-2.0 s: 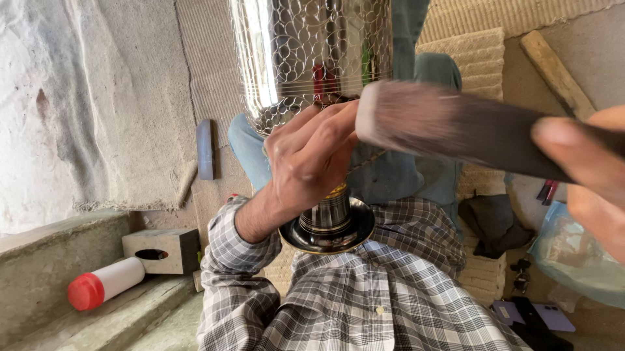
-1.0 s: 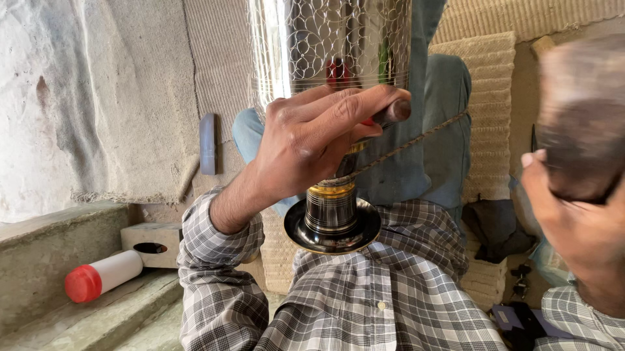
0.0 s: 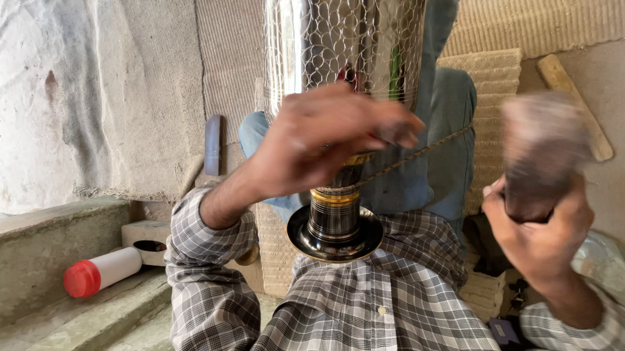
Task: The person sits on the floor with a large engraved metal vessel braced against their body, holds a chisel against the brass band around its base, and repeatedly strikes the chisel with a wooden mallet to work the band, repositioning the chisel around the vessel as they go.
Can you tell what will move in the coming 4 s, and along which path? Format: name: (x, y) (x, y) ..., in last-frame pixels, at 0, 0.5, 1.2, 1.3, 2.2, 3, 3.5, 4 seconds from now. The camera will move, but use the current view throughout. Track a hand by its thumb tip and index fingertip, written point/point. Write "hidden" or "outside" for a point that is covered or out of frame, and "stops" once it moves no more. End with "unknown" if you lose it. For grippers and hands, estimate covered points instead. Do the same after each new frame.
metal chisel with red tape: (393, 134) (399, 70) (449, 111) (447, 111) (453, 128) (446, 161) (441, 103) (435, 104)
dark wooden mallet stick: (540, 158) (492, 214) (559, 168) (516, 129) (538, 141) (500, 191) (565, 181) (511, 117)
left hand: (381, 140)/(411, 128) (398, 90)/(410, 32) (425, 125)/(484, 84) (424, 124)/(483, 83) (429, 137)/(485, 105) (421, 172)/(476, 162) (416, 129)/(463, 74) (413, 121)/(450, 75)
right hand: (490, 192)/(548, 161) (386, 207)/(430, 162) (497, 171)/(576, 139) (493, 164)/(529, 141) (486, 183)/(525, 144) (469, 204)/(530, 181) (518, 185)/(557, 169) (511, 159)/(531, 138)

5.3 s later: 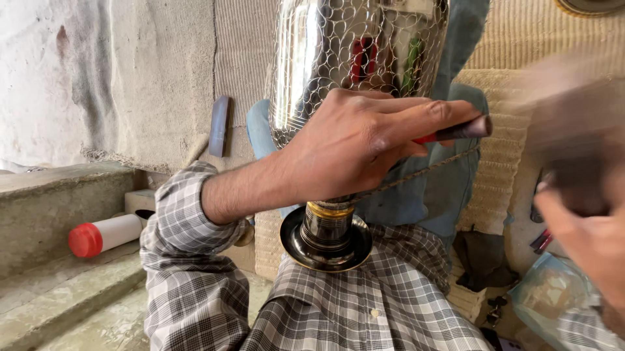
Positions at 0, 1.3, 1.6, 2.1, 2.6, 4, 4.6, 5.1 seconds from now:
metal chisel with red tape: (449, 134) (440, 190) (459, 132) (424, 120) (408, 117) hidden (414, 133) (416, 138)
dark wooden mallet stick: (576, 141) (551, 225) (529, 204) (595, 165) hidden (484, 117) (592, 97) (537, 132)
left hand: (419, 154)/(463, 107) (412, 187)/(475, 193) (439, 132)/(485, 116) (404, 146)/(437, 96) (385, 129)/(409, 93) (368, 141)/(339, 128) (387, 134)/(412, 118) (389, 142)/(416, 123)
right hand: (536, 196)/(560, 185) (471, 214)/(530, 210) (467, 210)/(548, 196) (535, 179)/(551, 181) (582, 151)/(588, 155) (508, 89)/(520, 84) (560, 152)/(573, 148) (551, 170)/(564, 164)

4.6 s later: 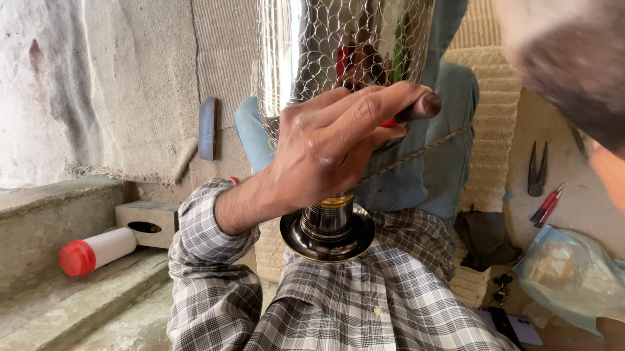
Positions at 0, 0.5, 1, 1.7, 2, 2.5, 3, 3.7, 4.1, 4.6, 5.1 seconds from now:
large engraved metal vase: (342, 78) (341, 77) (344, 72) (343, 70) (345, 69) (347, 78) (372, 77) (369, 83) (365, 80) (379, 78) (356, 86)
metal chisel with red tape: (408, 112) (411, 117) (441, 137) (442, 172) (432, 189) (298, 112) (308, 208) (309, 210) (304, 194) (341, 190) (378, 82)
dark wooden mallet stick: (576, 68) (526, 108) (574, 157) (511, 198) (535, 242) (449, 245) (406, 218) (411, 226) (389, 244) (508, 242) (597, 250)
left hand: (381, 118)/(405, 96) (383, 125)/(410, 100) (419, 140)/(473, 116) (418, 169)/(472, 164) (413, 188)/(466, 198) (312, 119)/(316, 98) (319, 201)/(315, 192) (321, 203)/(314, 195) (318, 194)/(311, 182) (341, 182)/(347, 182) (382, 115)/(391, 52)
right hand: (550, 126)/(562, 120) (542, 145)/(555, 137) (510, 190)/(548, 167) (466, 197)/(517, 183) (457, 207)/(490, 206) (399, 238)/(409, 229) (400, 230)/(400, 202) (402, 243)/(408, 216) (381, 261)/(400, 230) (446, 258)/(457, 237) (454, 216)/(528, 166)

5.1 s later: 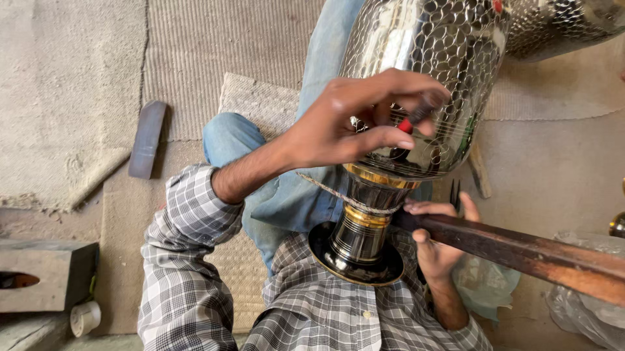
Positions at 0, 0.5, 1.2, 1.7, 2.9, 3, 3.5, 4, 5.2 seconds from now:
large engraved metal vase: (410, 117) (417, 95) (415, 88) (412, 82) (409, 99) stops
metal chisel with red tape: (414, 117) (444, 189) (454, 198) (466, 146) (412, 142) (428, 140) (432, 168) (453, 217) (395, 134)
dark wooden mallet stick: (518, 253) (571, 288) (607, 305) outside (539, 136) (606, 106) (581, 197) (600, 303) (561, 163)
left hand: (409, 145)/(436, 96) (415, 190)/(481, 191) (430, 197)/(496, 204) (456, 163)/(500, 133) (421, 157)/(425, 111) (423, 161)/(432, 120) (424, 168)/(465, 151) (425, 211)/(482, 210) (407, 152)/(400, 114)
right hand: (417, 237)/(464, 197) (499, 274)/(595, 276) (557, 264)/(577, 270) (567, 253)/(581, 269) (505, 109)/(516, 89) (535, 113)/(549, 92) (597, 230)/(620, 220) (573, 255)/(597, 252) (600, 203)/(582, 177)

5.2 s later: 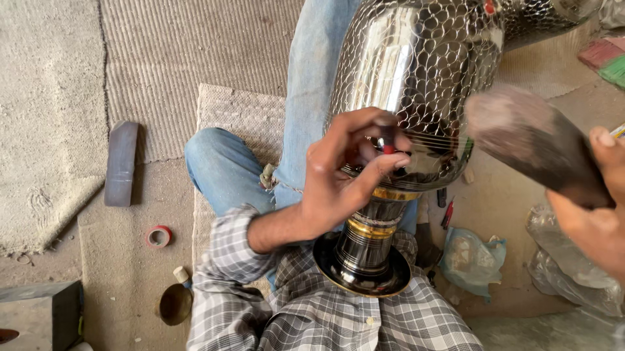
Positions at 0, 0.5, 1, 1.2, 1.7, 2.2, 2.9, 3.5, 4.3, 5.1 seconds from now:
metal chisel with red tape: (388, 139) (400, 144) (412, 149) (429, 164) (450, 208) (461, 195) (444, 172) (368, 154) (454, 178) (455, 210)
dark wooden mallet stick: (537, 146) (453, 135) (538, 129) (575, 145) (569, 250) (572, 246) (585, 162) (537, 76) (552, 188) (554, 255)
left hand: (400, 155)/(392, 119) (379, 167)/(332, 152) (411, 167)/(415, 128) (419, 179)/(440, 142) (410, 197)/(465, 192) (437, 201)/(494, 185) (403, 173)/(448, 156) (392, 163)/(369, 138) (423, 179)/(481, 167) (426, 207)/(490, 208)
right hand: (574, 181)/(557, 158) (517, 113)/(501, 67) (502, 129)/(498, 82) (523, 142)/(536, 89) (544, 231)/(595, 208) (541, 235)/(574, 231) (534, 196)/(539, 180) (498, 124)/(499, 98) (528, 215)/(544, 195) (514, 225)/(531, 225)

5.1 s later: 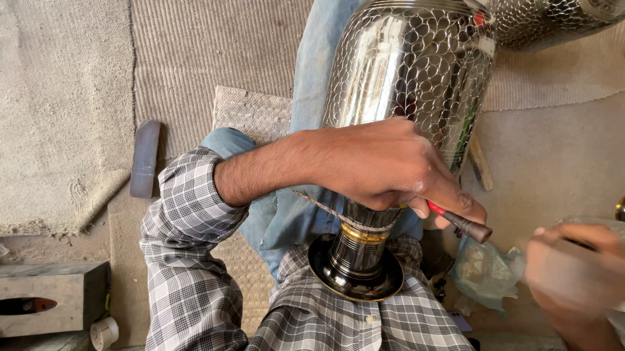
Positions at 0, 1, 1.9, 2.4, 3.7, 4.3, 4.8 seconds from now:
large engraved metal vase: (402, 112) (400, 110) (401, 103) (402, 115) (407, 100) (405, 105) (403, 110)
metal chisel with red tape: (455, 219) (462, 202) (388, 164) (367, 157) (467, 185) (465, 194) (429, 144)
dark wooden mallet stick: (576, 273) (593, 237) (476, 133) (464, 119) (585, 204) (562, 216) (578, 80)
left hand: (426, 214)/(490, 219) (412, 188)/(490, 188) (393, 163)/(392, 145) (391, 165)/(363, 147) (443, 198)/(499, 175) (422, 184)/(497, 178) (408, 160)/(432, 116)
right hand: (533, 237)/(552, 239) (547, 239)/(569, 227) (525, 139)/(521, 132) (536, 114)/(545, 133) (540, 223)/(568, 215) (558, 234)/(580, 225) (517, 136)/(525, 117)

